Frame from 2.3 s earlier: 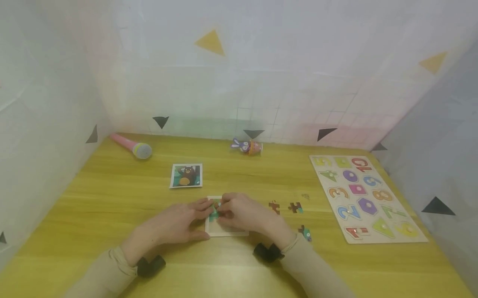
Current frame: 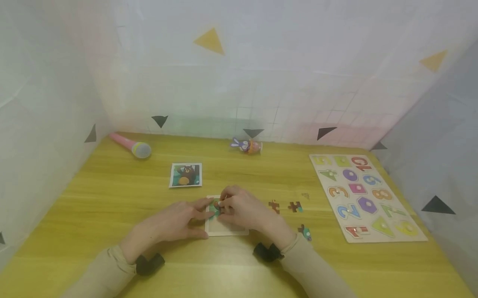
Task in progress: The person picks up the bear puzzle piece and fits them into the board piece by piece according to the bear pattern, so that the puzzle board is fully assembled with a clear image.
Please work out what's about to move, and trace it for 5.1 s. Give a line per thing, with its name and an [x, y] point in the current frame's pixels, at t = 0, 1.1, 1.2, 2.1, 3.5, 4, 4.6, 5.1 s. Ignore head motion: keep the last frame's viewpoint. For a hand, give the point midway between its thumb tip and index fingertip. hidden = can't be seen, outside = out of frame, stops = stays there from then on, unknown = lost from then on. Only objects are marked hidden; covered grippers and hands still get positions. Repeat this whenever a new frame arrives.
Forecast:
brown and orange bear torso puzzle piece: [274, 206] [274, 206] [274, 206] [276, 206] [276, 207] [274, 207] [249, 203] [233, 205]
right hand: [226, 217] [272, 193] [277, 194] [280, 208] [280, 209] [280, 209] [255, 204] [239, 205]

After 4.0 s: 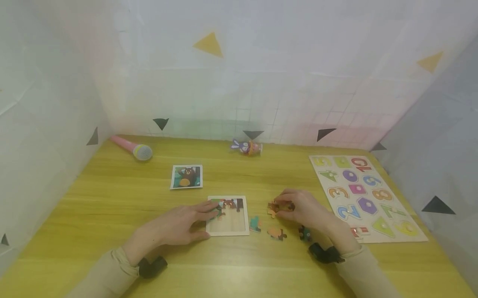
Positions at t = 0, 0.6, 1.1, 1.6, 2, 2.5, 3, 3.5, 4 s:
brown and orange bear torso puzzle piece: [274, 208] [250, 204] [233, 205] [228, 214] stops
right hand: [280, 209] [255, 205] [239, 206] [233, 213] stops

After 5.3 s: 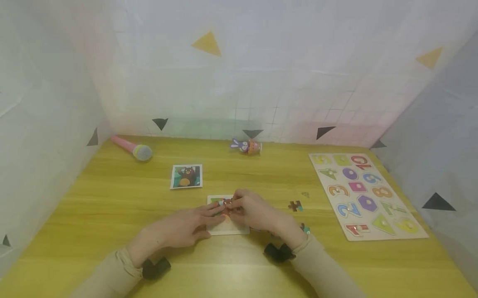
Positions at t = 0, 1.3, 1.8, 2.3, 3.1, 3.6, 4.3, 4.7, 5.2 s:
dark brown and teal puzzle piece: [295, 206] [295, 206] [296, 205] [296, 206] [296, 207] [294, 205] [292, 204] [285, 201] [260, 199]
right hand: [233, 213] [297, 199] [302, 205] [302, 206] [301, 208] [301, 207] [299, 205] [290, 202] [266, 201]

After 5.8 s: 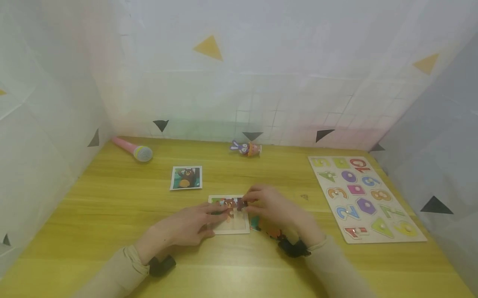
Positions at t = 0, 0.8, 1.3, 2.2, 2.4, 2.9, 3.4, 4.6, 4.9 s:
right hand: [247, 208] [243, 214] [243, 215] [247, 217] [247, 216] [246, 217] [245, 216] [255, 212] [263, 212]

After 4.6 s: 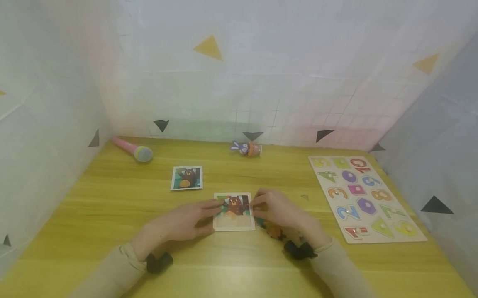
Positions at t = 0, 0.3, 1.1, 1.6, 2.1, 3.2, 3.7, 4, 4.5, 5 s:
teal corner puzzle piece: [260, 223] [260, 223] [261, 219] [261, 218] [261, 218] [258, 215] [233, 212] [224, 214] [221, 217] [221, 217]
right hand: [255, 212] [264, 212] [266, 222] [267, 219] [268, 219] [264, 215] [240, 214] [231, 216] [227, 219] [227, 221]

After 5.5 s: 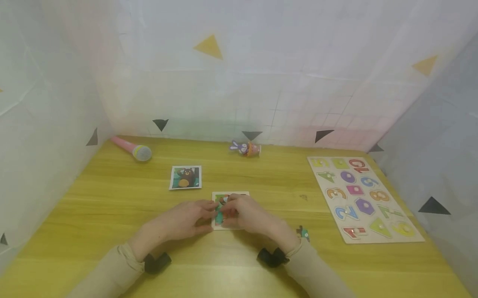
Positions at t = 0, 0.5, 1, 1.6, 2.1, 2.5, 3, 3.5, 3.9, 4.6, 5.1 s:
right hand: [225, 221] [226, 219] [227, 224] [226, 220] [233, 221] [250, 219] [272, 219] [281, 226] [280, 234] stops

